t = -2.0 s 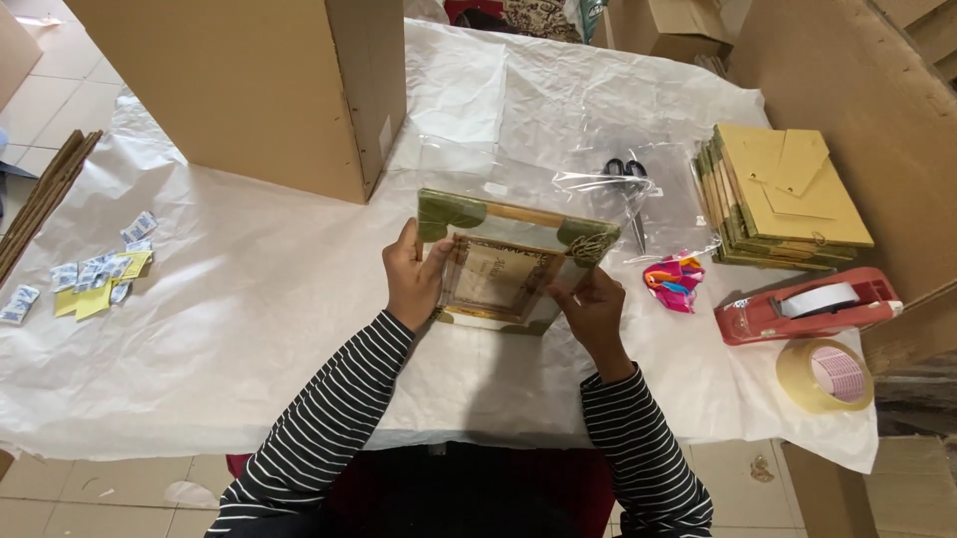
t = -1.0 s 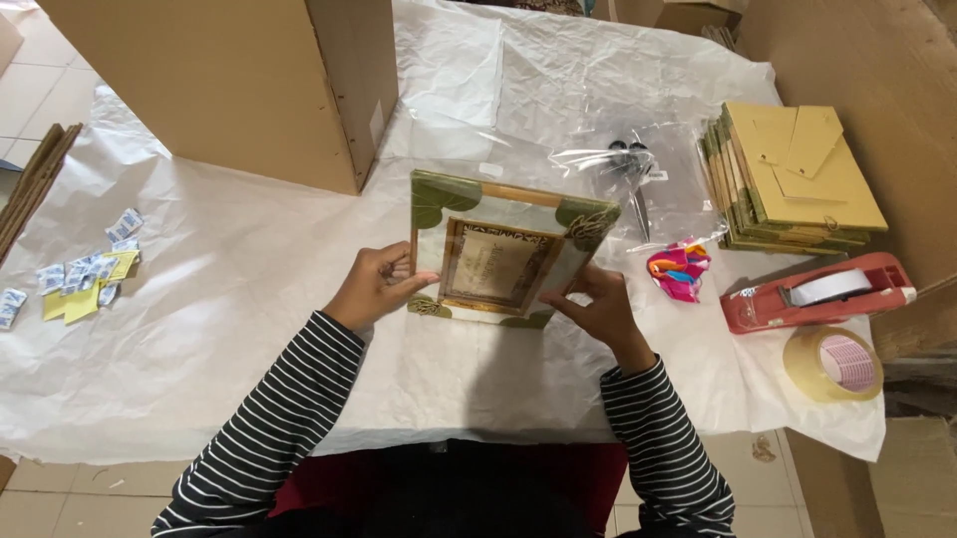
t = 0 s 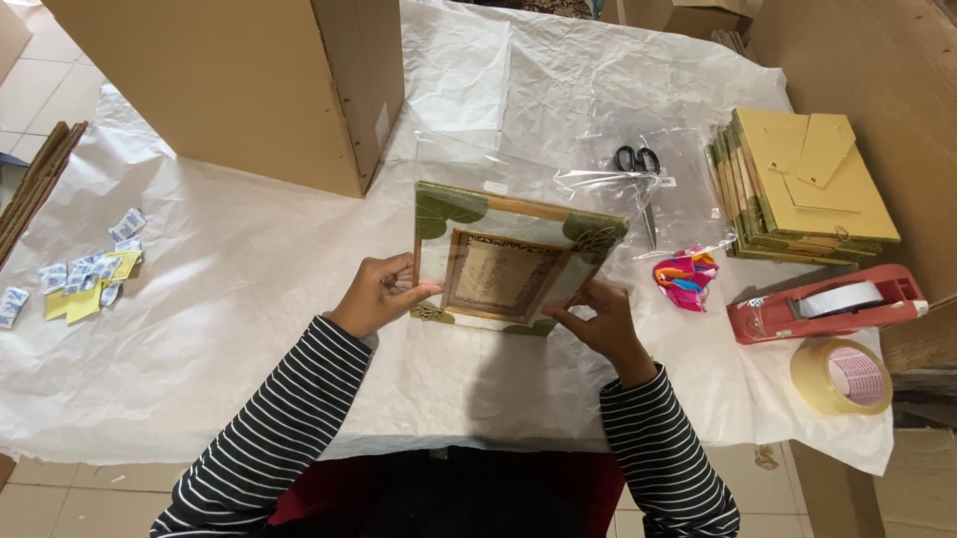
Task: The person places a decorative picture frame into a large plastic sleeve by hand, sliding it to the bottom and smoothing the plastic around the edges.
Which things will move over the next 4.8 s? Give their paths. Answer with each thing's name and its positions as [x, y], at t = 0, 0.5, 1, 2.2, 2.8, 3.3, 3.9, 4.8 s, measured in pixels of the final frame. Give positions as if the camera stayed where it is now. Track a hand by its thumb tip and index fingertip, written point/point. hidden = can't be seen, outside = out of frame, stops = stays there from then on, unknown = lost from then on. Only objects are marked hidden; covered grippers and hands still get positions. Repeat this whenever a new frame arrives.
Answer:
green and gold picture frame: [502, 263] [502, 260] [498, 240] [510, 275] [513, 271] [505, 255] [497, 232] [515, 234]
clear plastic sleeve: [505, 247] [506, 243] [502, 224] [519, 247] [522, 246] [510, 237] [497, 216] [513, 219]
left hand: [440, 288]/[410, 292] [438, 290]/[425, 285] [414, 299]/[421, 245] [446, 141]/[461, 170] [435, 140]/[462, 173] [446, 255]/[446, 228] [451, 254]/[423, 213] [495, 327]/[496, 278]
right hand: [543, 309]/[554, 293] [543, 310]/[553, 294] [541, 289]/[548, 272] [658, 194]/[637, 187] [675, 197]/[648, 181] [548, 286]/[559, 279] [570, 272]/[569, 247] [617, 253]/[583, 248]

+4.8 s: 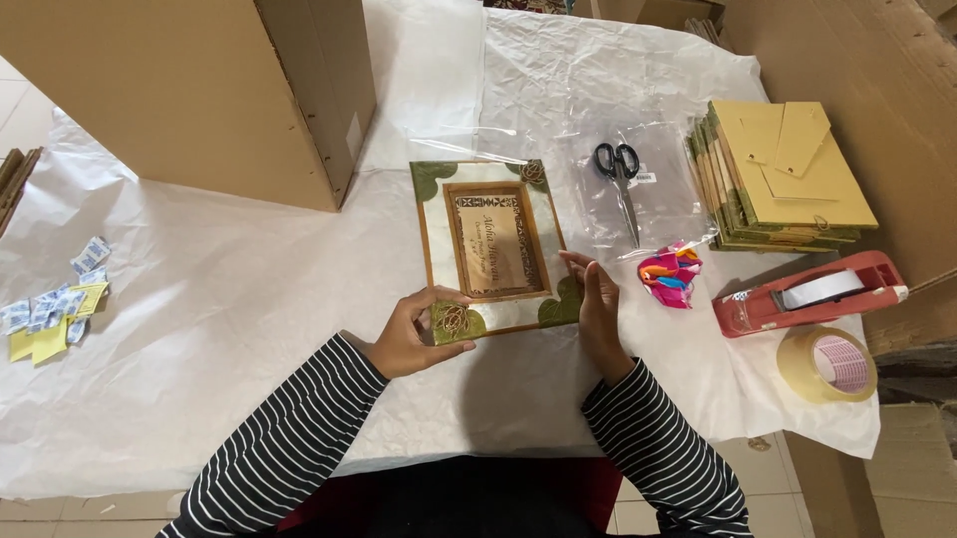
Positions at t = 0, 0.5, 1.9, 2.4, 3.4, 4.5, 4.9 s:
green and gold picture frame: [492, 247] [490, 243] [505, 251] [505, 249] [508, 246] [510, 275] [509, 272]
clear plastic sleeve: [489, 232] [488, 227] [508, 233] [508, 233] [511, 230] [512, 260] [512, 256]
left hand: [477, 346]/[475, 295] [469, 343]/[469, 297] [434, 318]/[437, 274] [434, 318]/[436, 274] [430, 316]/[432, 277] [442, 309]/[438, 298] [436, 284]/[437, 260]
right hand: [597, 260]/[563, 255] [546, 285]/[561, 249] [512, 318]/[558, 266] [469, 329]/[470, 320] [544, 310]/[565, 279] [555, 304]/[567, 297] [573, 289]/[589, 291]

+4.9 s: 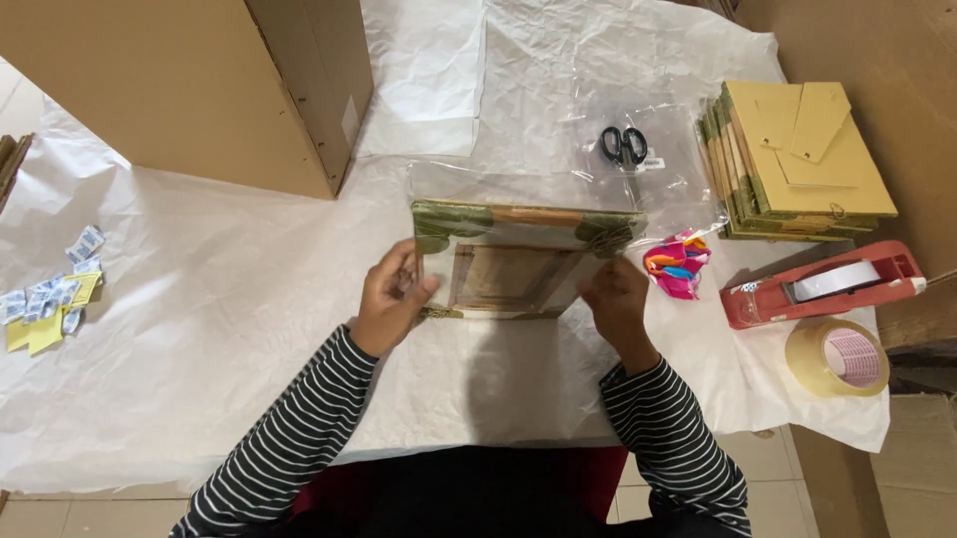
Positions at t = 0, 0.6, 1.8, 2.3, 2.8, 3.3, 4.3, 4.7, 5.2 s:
green and gold picture frame: [513, 263] [517, 268] [515, 263] [519, 263] [514, 236] [512, 234] [489, 222] stops
clear plastic sleeve: [516, 247] [519, 255] [518, 248] [521, 249] [517, 220] [514, 218] [489, 208] [483, 211] [481, 209]
left hand: [438, 275]/[439, 250] [436, 266]/[438, 258] [435, 246]/[437, 222] [433, 254]/[435, 241] [431, 312]/[437, 257] [433, 307]/[432, 260] stops
right hand: [579, 280]/[595, 282] [583, 271]/[602, 287] [586, 251]/[591, 265] [588, 265]/[595, 279] [565, 261]/[569, 259] [551, 248]/[555, 234] [475, 299]/[475, 281] [448, 310]/[445, 306] [451, 302]/[451, 303]

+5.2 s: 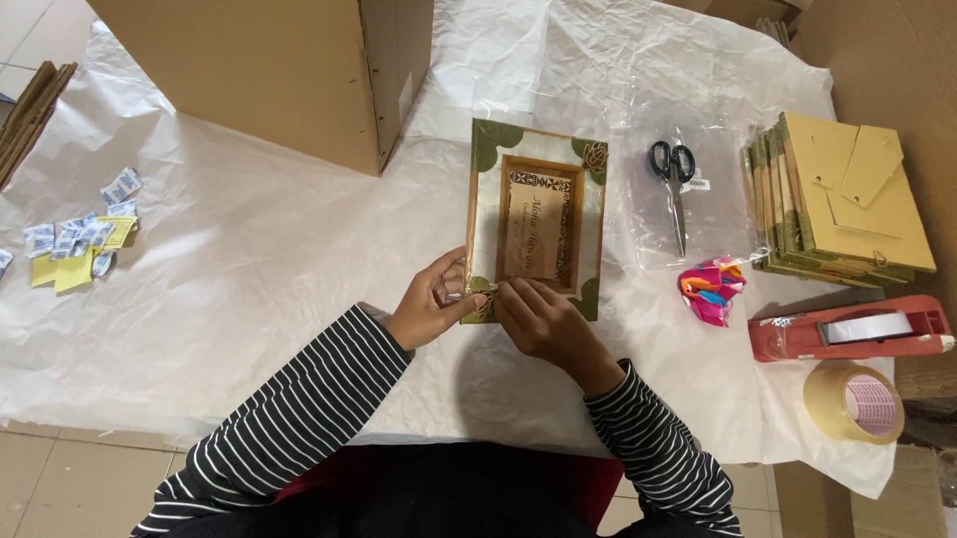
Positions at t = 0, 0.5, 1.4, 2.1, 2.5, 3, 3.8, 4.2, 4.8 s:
green and gold picture frame: [537, 223] [536, 223] [528, 224] [528, 223] [526, 223] stops
clear plastic sleeve: [538, 208] [537, 208] [527, 209] [527, 208] [525, 208] stops

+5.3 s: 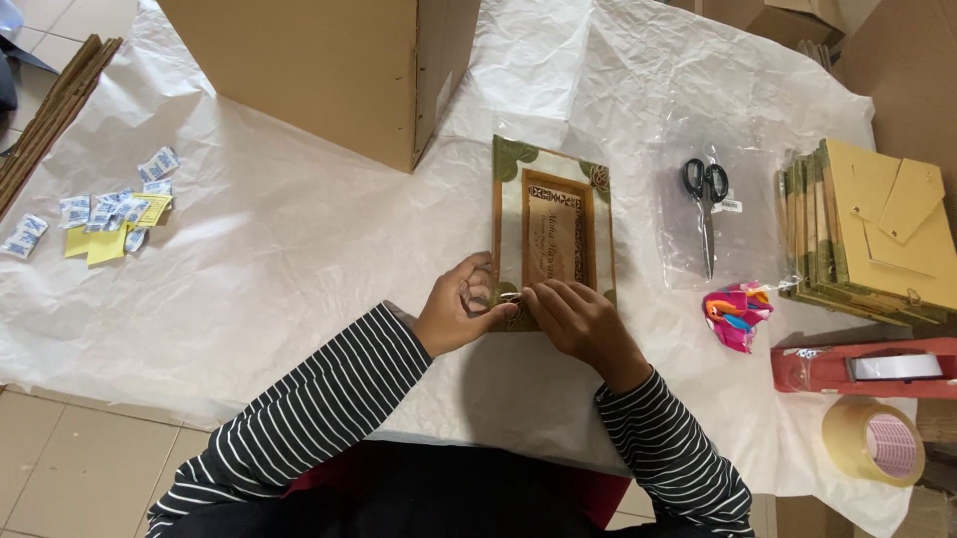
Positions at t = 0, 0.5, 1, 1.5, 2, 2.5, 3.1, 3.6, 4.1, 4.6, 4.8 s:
green and gold picture frame: [555, 235] [563, 236] [580, 235] [580, 236] [580, 236] [577, 238] [604, 244] [607, 260] [611, 275] stops
clear plastic sleeve: [555, 220] [564, 221] [584, 220] [585, 221] [585, 221] [582, 223] [613, 229] [615, 244] [619, 260] stops
left hand: [510, 310]/[497, 264] [514, 315]/[503, 262] [511, 321]/[506, 264] [511, 323]/[506, 261] [512, 326]/[509, 265] [512, 327]/[510, 264] [511, 322]/[512, 266] [511, 318]/[521, 269] [518, 316]/[524, 289] stops
right hand: [531, 297]/[527, 293] [526, 307]/[528, 308] [525, 312]/[527, 310] [514, 320]/[521, 318] [513, 316]/[522, 319] [512, 317]/[522, 321] [655, 288]/[716, 250] [608, 308]/[629, 301] [608, 328]/[625, 307] stops

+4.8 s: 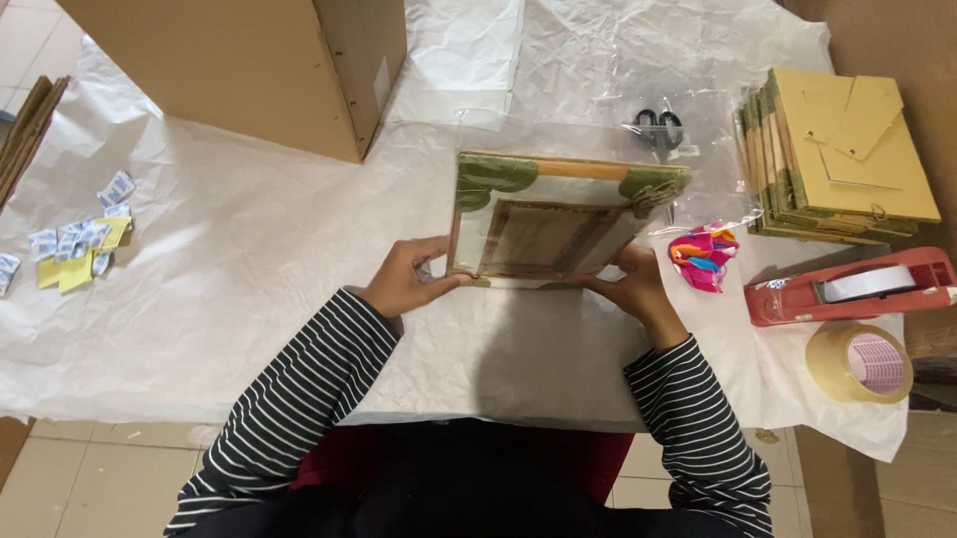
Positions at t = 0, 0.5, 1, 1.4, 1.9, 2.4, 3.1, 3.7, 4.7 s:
left hand: [470, 279]/[472, 250] [466, 263]/[466, 242] [473, 259]/[474, 236] [496, 227]/[485, 218] [497, 222]/[473, 235] [479, 215]/[476, 178] [474, 215]/[479, 217] [478, 223]/[476, 218] [488, 217]/[479, 207]
right hand: [570, 277]/[583, 254] [578, 266]/[595, 255] [586, 259]/[603, 249] [609, 232]/[627, 220] [611, 242]/[626, 236] [645, 223]/[633, 220] [638, 253]/[616, 236] [634, 250]/[627, 238] [632, 243]/[615, 240]

